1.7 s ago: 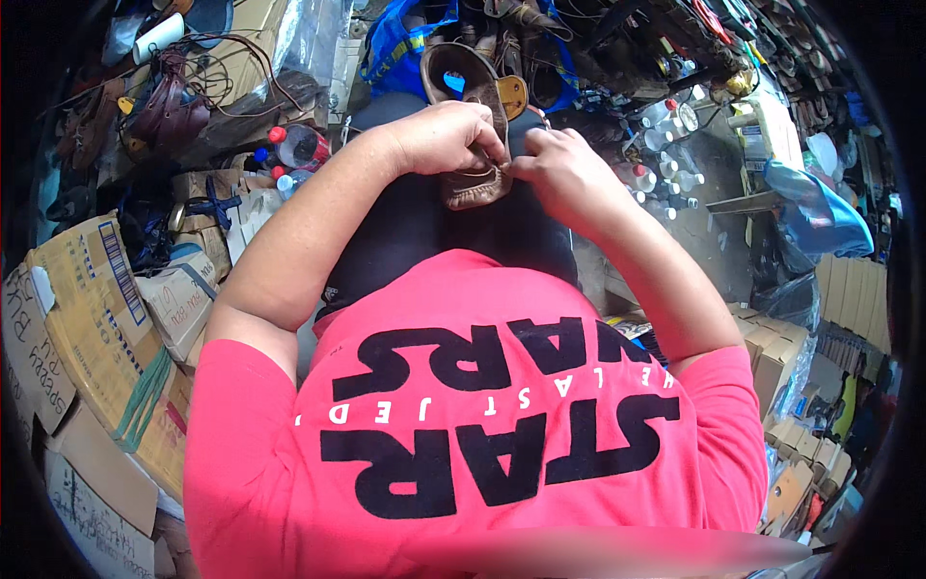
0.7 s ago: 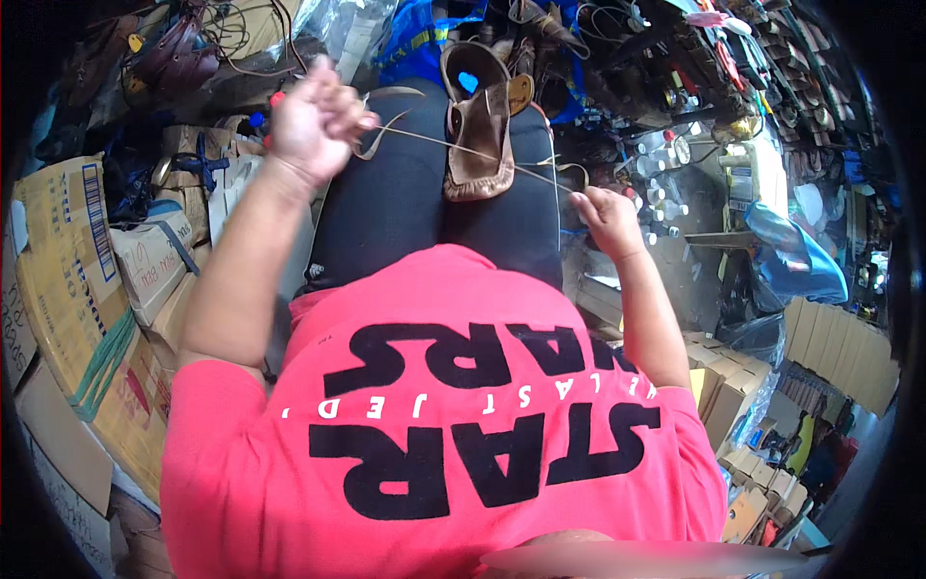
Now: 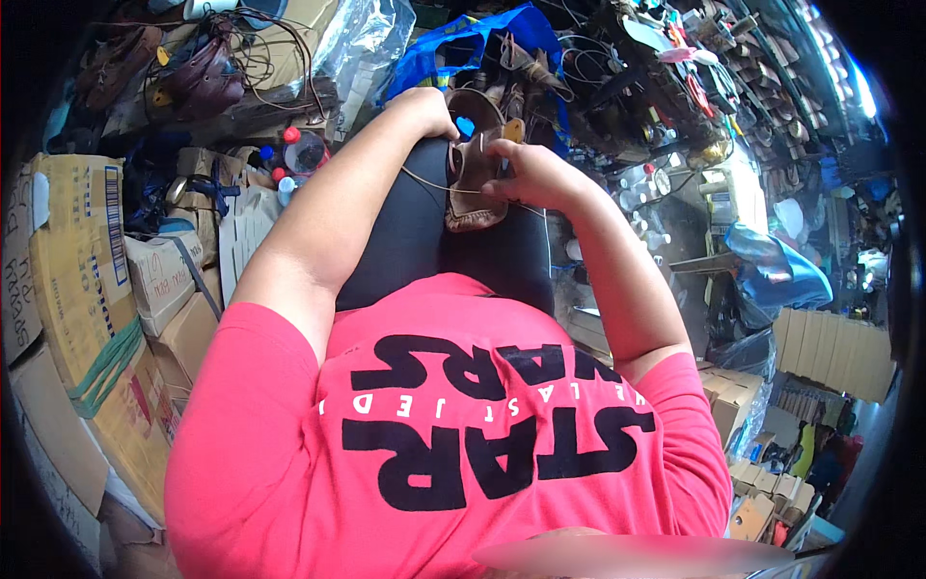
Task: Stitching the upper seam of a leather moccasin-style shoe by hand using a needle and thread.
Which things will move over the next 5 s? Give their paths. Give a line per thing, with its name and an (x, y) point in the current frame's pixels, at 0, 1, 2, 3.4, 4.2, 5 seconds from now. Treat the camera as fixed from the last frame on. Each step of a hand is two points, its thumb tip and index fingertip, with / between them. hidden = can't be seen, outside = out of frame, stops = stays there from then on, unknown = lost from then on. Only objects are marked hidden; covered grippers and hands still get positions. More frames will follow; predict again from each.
tan thread with needles: (466, 191) (498, 205) (471, 205) (483, 205) (492, 198) (495, 196)
left hand: (458, 134)/(432, 119) (514, 185)/(515, 154) (499, 184)/(510, 182) (493, 195)/(510, 183) (452, 187)/(464, 181) (478, 189)/(487, 189)
right hand: (485, 186)/(491, 150) (508, 219)/(530, 225) (531, 221)/(523, 208) (514, 210)/(508, 199) (523, 221)/(507, 205) (524, 211)/(504, 196)

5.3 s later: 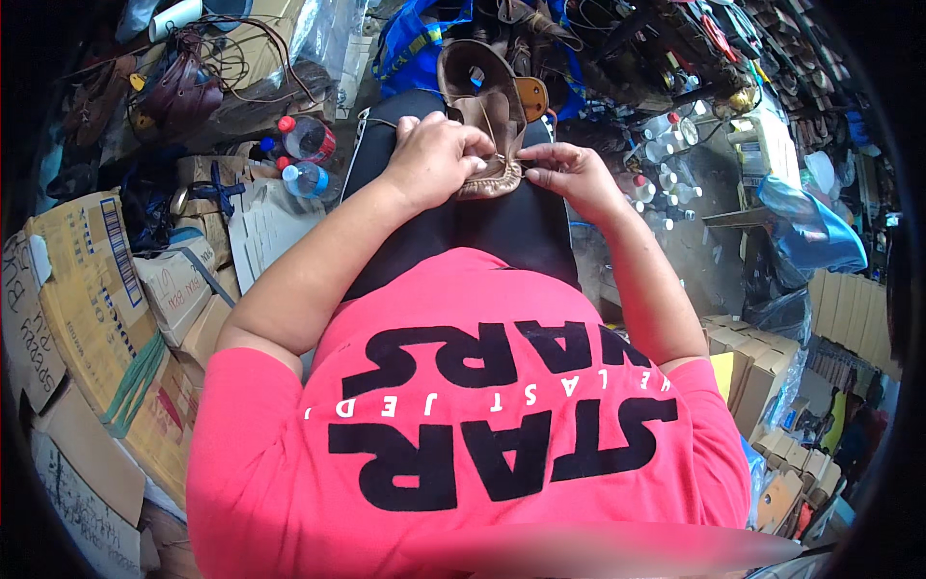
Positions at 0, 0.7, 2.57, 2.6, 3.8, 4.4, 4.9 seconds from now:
left hand: (478, 166)/(485, 153) (477, 161)/(478, 158) (416, 161)/(422, 129) (439, 160)/(445, 125) (482, 171)/(504, 161) (394, 186)/(385, 184) (371, 134)/(362, 163)
right hand: (526, 177)/(518, 160) (529, 171)/(532, 161) (597, 184)/(589, 169) (583, 177)/(576, 163) (532, 177)/(515, 172) (697, 162)/(673, 136) (562, 179)/(580, 191)

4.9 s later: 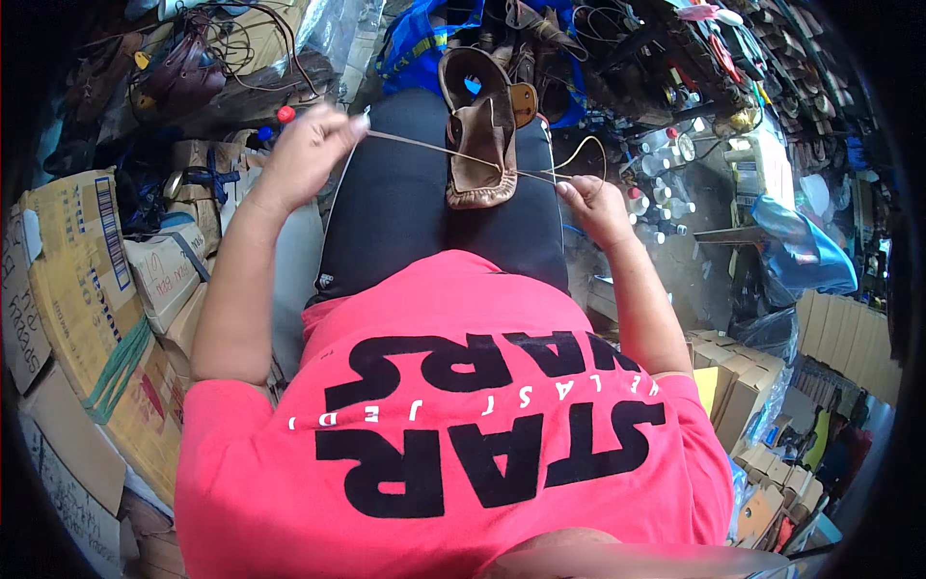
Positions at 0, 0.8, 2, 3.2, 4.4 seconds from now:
tan thread with needles: (501, 169) (506, 156) (520, 185) (488, 174) (497, 173)
left hand: (372, 127)/(359, 156) (523, 127)/(498, 98) (501, 160)/(509, 150) (460, 177)/(464, 170) (474, 172)/(478, 169)
right hand: (557, 185)/(574, 199) (569, 150)/(569, 140) (543, 194)/(531, 181) (522, 205)/(509, 183) (534, 185)/(510, 171)

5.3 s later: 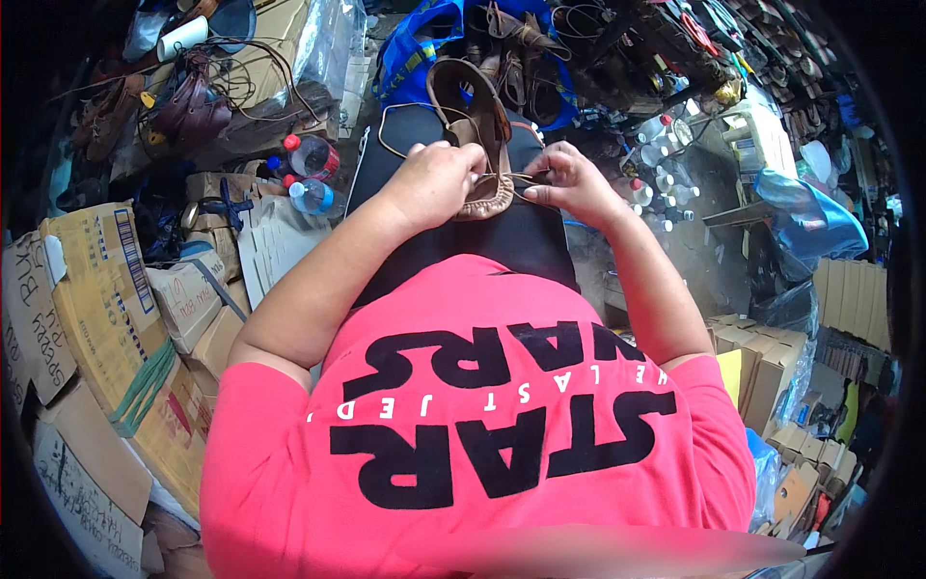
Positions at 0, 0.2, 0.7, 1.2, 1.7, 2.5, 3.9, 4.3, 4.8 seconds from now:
brown leather moccasin: (475, 139) (473, 139) (471, 141) (465, 122) (465, 122) (475, 140) stops
tan thread with needles: (506, 175) (513, 174) (497, 171) (536, 197) (491, 178) (500, 180) (498, 175) (497, 173) (490, 171)
left hand: (470, 178)/(472, 175) (480, 178)/(480, 179) (469, 185)/(475, 182) (499, 191)/(491, 200) (335, 168)/(334, 146) (490, 181)/(497, 170) (374, 98)/(387, 143) (331, 101)/(339, 131) (502, 150)/(492, 97)
right hand: (531, 189)/(535, 183) (558, 177)/(563, 173) (527, 182)/(521, 177) (550, 109)/(539, 117) (629, 202)/(622, 194) (524, 188)/(516, 178) (564, 184)/(563, 183) (587, 196)/(582, 194) (516, 184)/(529, 175)

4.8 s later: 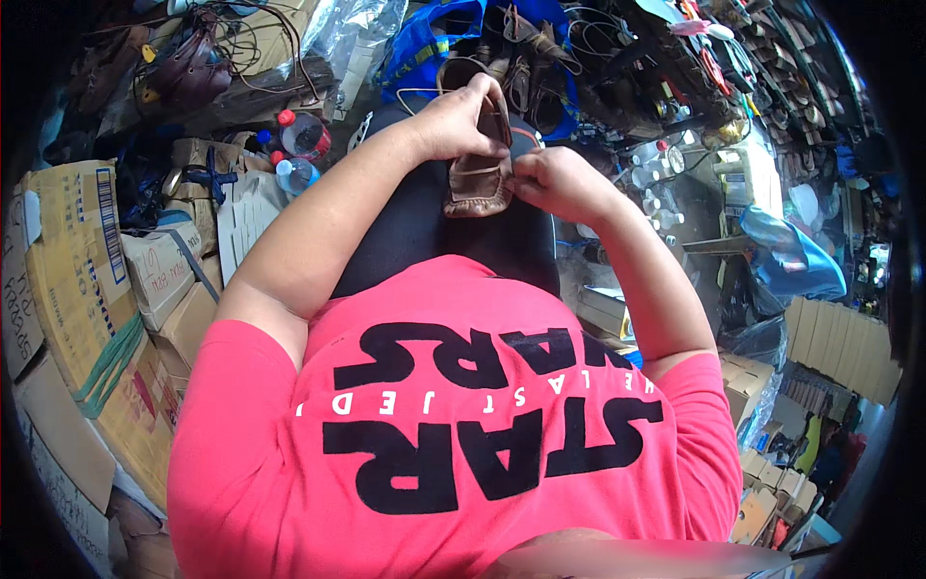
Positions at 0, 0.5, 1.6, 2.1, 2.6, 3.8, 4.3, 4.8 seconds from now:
left hand: (504, 153)/(501, 99) (509, 165)/(505, 144) (499, 159)/(508, 150) (493, 168)/(505, 160) (491, 171)/(506, 156) (501, 163)/(505, 139) (493, 168)/(506, 151) (474, 137)/(487, 121)
right hand: (514, 189)/(527, 182) (516, 211)/(527, 214) (545, 187)/(531, 174) (538, 190)/(523, 178) (532, 187)/(519, 176) stops

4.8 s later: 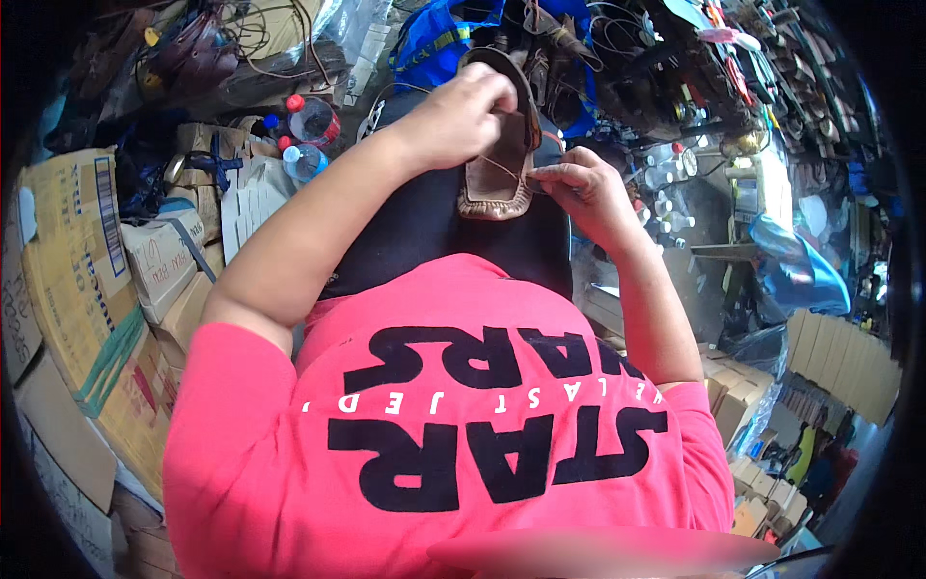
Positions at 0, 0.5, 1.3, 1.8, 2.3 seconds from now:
left hand: (496, 132)/(510, 116) (445, 171)/(467, 161) (470, 174)/(490, 169) stops

